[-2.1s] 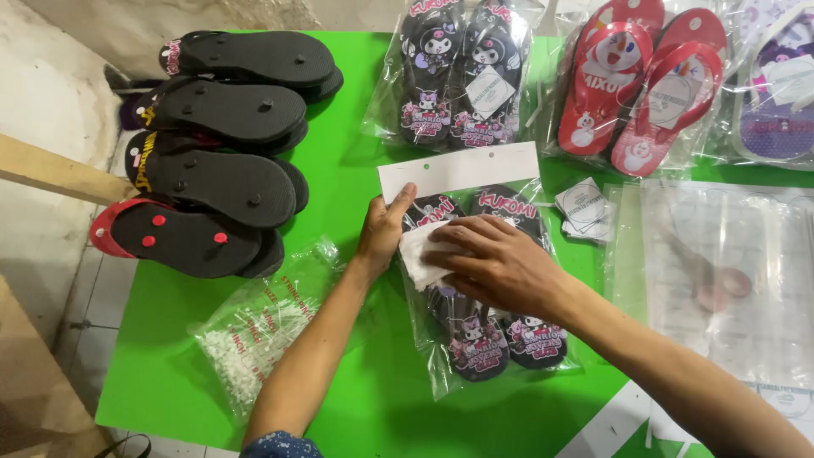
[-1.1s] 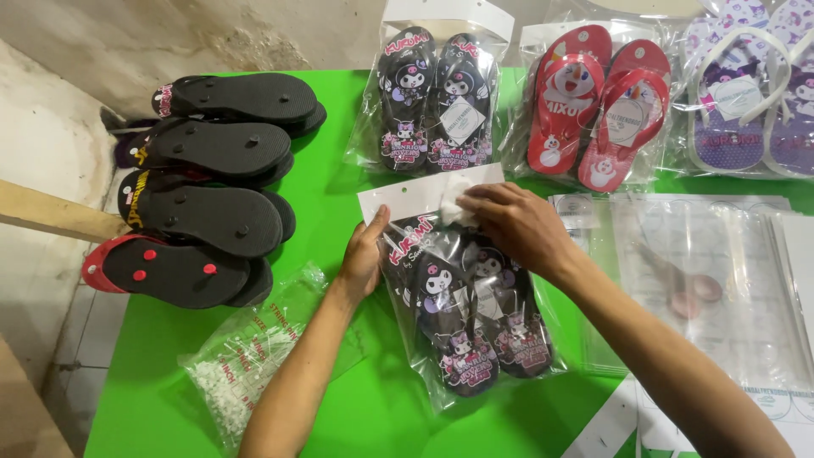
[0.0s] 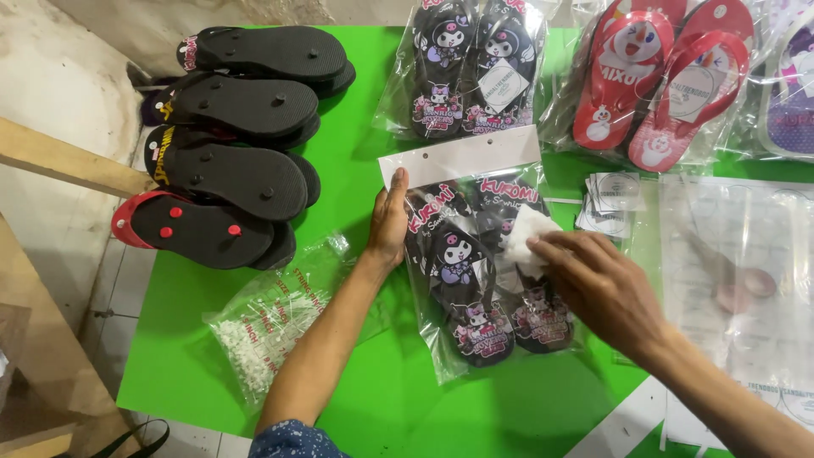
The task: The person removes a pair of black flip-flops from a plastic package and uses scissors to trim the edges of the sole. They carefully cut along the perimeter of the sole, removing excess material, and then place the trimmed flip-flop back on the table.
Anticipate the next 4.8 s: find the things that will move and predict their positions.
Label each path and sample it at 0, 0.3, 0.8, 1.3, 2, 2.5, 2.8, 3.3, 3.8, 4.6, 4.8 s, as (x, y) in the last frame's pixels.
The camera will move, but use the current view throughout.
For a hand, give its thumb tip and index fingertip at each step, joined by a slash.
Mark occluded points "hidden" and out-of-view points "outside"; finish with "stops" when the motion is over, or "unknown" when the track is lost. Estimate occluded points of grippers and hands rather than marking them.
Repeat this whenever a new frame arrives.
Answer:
bagged pair of black Kuromi flip-flops: (481, 258) (476, 255) (495, 268) (491, 246) (487, 267) (500, 271) (513, 266) (535, 279) (503, 239) (484, 44) (475, 39)
white wiping cloth: (529, 239) (536, 394) (423, 194) (475, 412) (584, 197) (624, 273) stops
left hand: (397, 174)/(406, 176) (393, 173)/(403, 171) (404, 175)/(430, 178) (400, 162)/(431, 171) (398, 166)/(437, 165) (404, 174)/(439, 159) (448, 219)/(484, 210) (464, 229)/(491, 236) (398, 165)/(430, 176) (428, 93)/(425, 73) (428, 80)/(414, 69)
right hand: (550, 270)/(532, 241) (557, 404)/(537, 405) (444, 207)/(430, 203) (497, 398)/(496, 417) (594, 216)/(578, 204) (550, 227)/(542, 225) (549, 223)/(559, 196) (536, 245)/(695, 134) (552, 298)/(550, 282) (512, 85)/(540, 39) (505, 78)/(563, 23)

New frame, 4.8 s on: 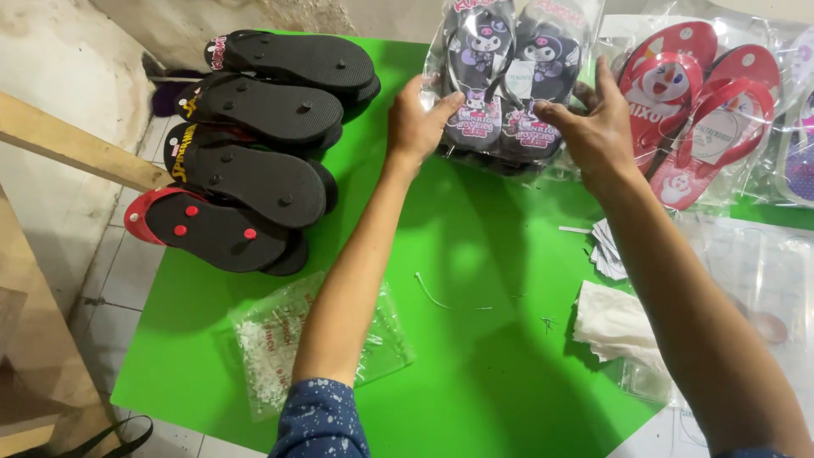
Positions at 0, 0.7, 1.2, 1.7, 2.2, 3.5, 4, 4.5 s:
black Kuromi flip-flop: (290, 59) (290, 59) (278, 51) (276, 56) outside (629, 433) (513, 264) (513, 269)
stack of clear plastic bags: (735, 314) (735, 314) (735, 314) (735, 314) (735, 314) (735, 314) (735, 314) (758, 321)
left hand: (459, 100)/(445, 87) (436, 70)/(408, 36) (358, 112)/(356, 28) (329, 89)/(342, 43) (355, 41)/(365, 9) outside (474, 162)/(502, 141) (474, 171)/(499, 163)
right hand: (539, 106)/(602, 56) (525, 172)/(547, 90) (541, 299)/(536, 241) (601, 384)/(598, 319) (607, 392)/(608, 333) (525, 224)/(517, 221) (694, 279)/(702, 242) (743, 324)/outside

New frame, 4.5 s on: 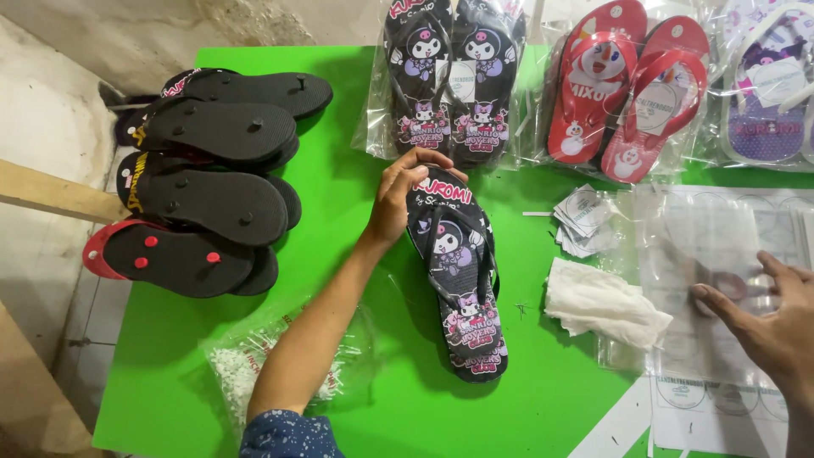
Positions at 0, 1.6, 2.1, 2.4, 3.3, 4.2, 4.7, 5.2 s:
black Kuromi flip-flop: (457, 265) (460, 281) (452, 283) (445, 287) (460, 272) (474, 266) (483, 240) (490, 234)
scissors with red and black handles: (715, 282) (715, 282) hidden hidden (612, 255) (598, 278) (525, 326) (551, 328)
stack of clear plastic bags: (712, 286) (731, 320) (766, 335) (737, 340) (774, 335) stops
left hand: (424, 175)/(447, 164) (461, 197)/(470, 191) (446, 196)/(458, 191) (458, 206)/(468, 194) (448, 184)/(457, 176) (439, 181)/(451, 171) (434, 165)/(450, 158) (483, 212)/(445, 127)
right hand: (698, 290)/(766, 257) (771, 289)/(791, 254) (632, 238)/(634, 218) (642, 253)/(654, 242) (629, 276)/(638, 243) (598, 307)/(601, 262) (541, 328)/(538, 304) (553, 328)/(560, 308)

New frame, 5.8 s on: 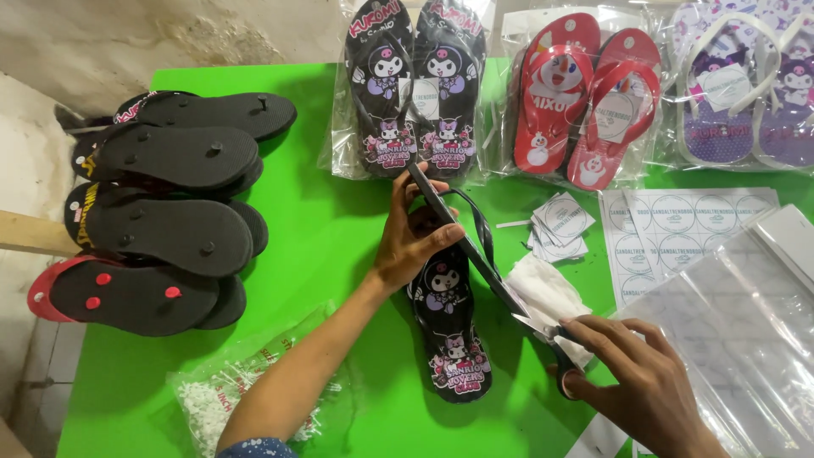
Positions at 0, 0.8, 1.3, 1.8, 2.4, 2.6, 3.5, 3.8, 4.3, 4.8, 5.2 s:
black Kuromi flip-flop: (473, 248) (478, 254) (487, 262) (510, 256) (487, 258) (480, 256) (468, 247) (460, 243) (452, 245) (454, 237) (454, 236)
scissors with red and black handles: (551, 340) (559, 327) (563, 301) (581, 282) (568, 294) (564, 304) (542, 317) (529, 328) (525, 341) stops
left hand: (458, 235)/(426, 165) (449, 218)/(425, 188) (452, 222)/(441, 199) (473, 277)/(474, 185) (469, 283)/(472, 245) (472, 282)/(480, 227) (475, 267)/(448, 208) (465, 264)/(442, 208) (452, 270)/(430, 196) (458, 266)/(435, 188) (461, 269)/(442, 204)
right hand: (567, 382)/(565, 327) (564, 367)/(561, 310) (551, 340)/(549, 291) (579, 317)/(562, 287) (555, 332)/(553, 290) (549, 338)/(556, 287) (547, 350)/(542, 307) (530, 367)/(530, 314) (535, 377)/(525, 326) (544, 370)/(530, 322) (540, 367)/(527, 321)

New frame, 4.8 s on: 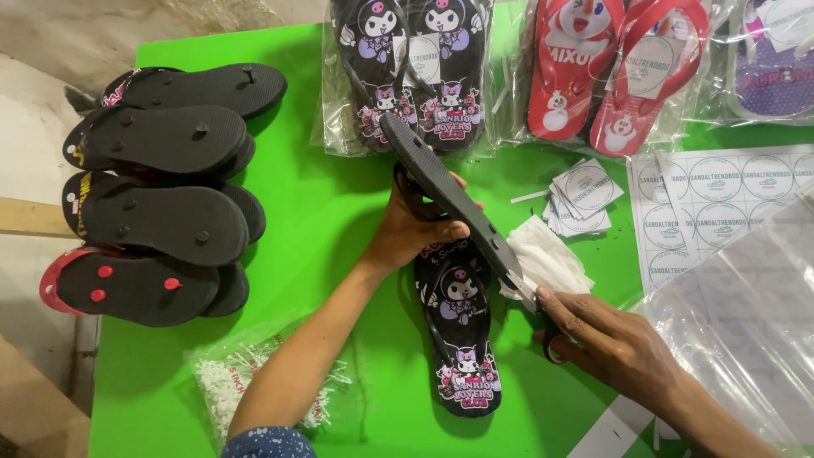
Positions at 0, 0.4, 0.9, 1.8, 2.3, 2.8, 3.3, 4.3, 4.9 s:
scissors with red and black handles: (541, 309) (535, 309) (536, 306) (533, 300) (531, 296) (527, 294) (527, 293) (522, 284) (522, 284)
left hand: (460, 237)/(434, 154) (463, 241)/(440, 170) (466, 242)/(446, 179) (469, 243)/(442, 173) (469, 243)/(443, 176) (472, 247)/(445, 165) (471, 249)/(443, 171) (477, 251)/(446, 165) (459, 263)/(473, 192)
right hand: (556, 344)/(540, 295) (551, 341)/(537, 294) (550, 341)/(536, 291) (544, 333)/(532, 284) (545, 331)/(529, 282) (541, 329)/(524, 278) (538, 326)/(522, 276) (535, 321)/(520, 270) (537, 317)/(517, 274)

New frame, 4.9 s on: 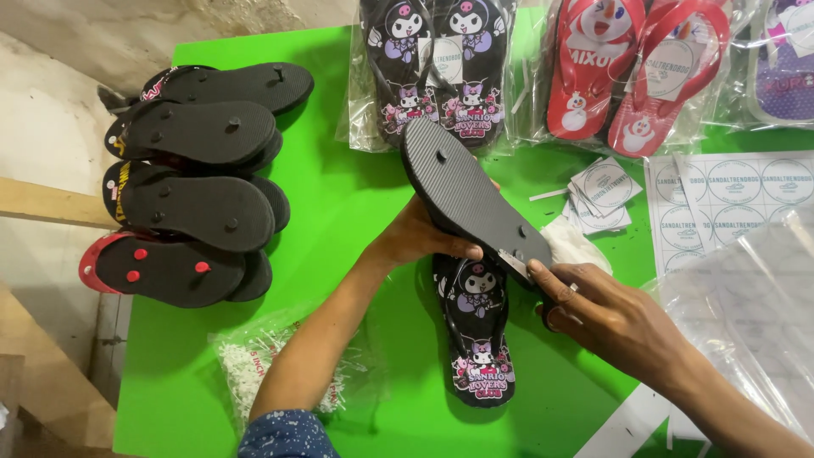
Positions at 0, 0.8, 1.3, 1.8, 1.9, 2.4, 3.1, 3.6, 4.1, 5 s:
black Kuromi flip-flop: (477, 204) (475, 205) (474, 205) (474, 205) (476, 204) (481, 206) (485, 206) (487, 208) stops
left hand: (473, 258)/(488, 190) (489, 262)/(477, 170) (491, 263)/(476, 171) (494, 261)/(462, 145) (488, 264)/(460, 139) (485, 260)/(471, 153) (489, 262)/(475, 156) (493, 263)/(476, 156) (499, 272)/(483, 161) (493, 260)/(475, 163)

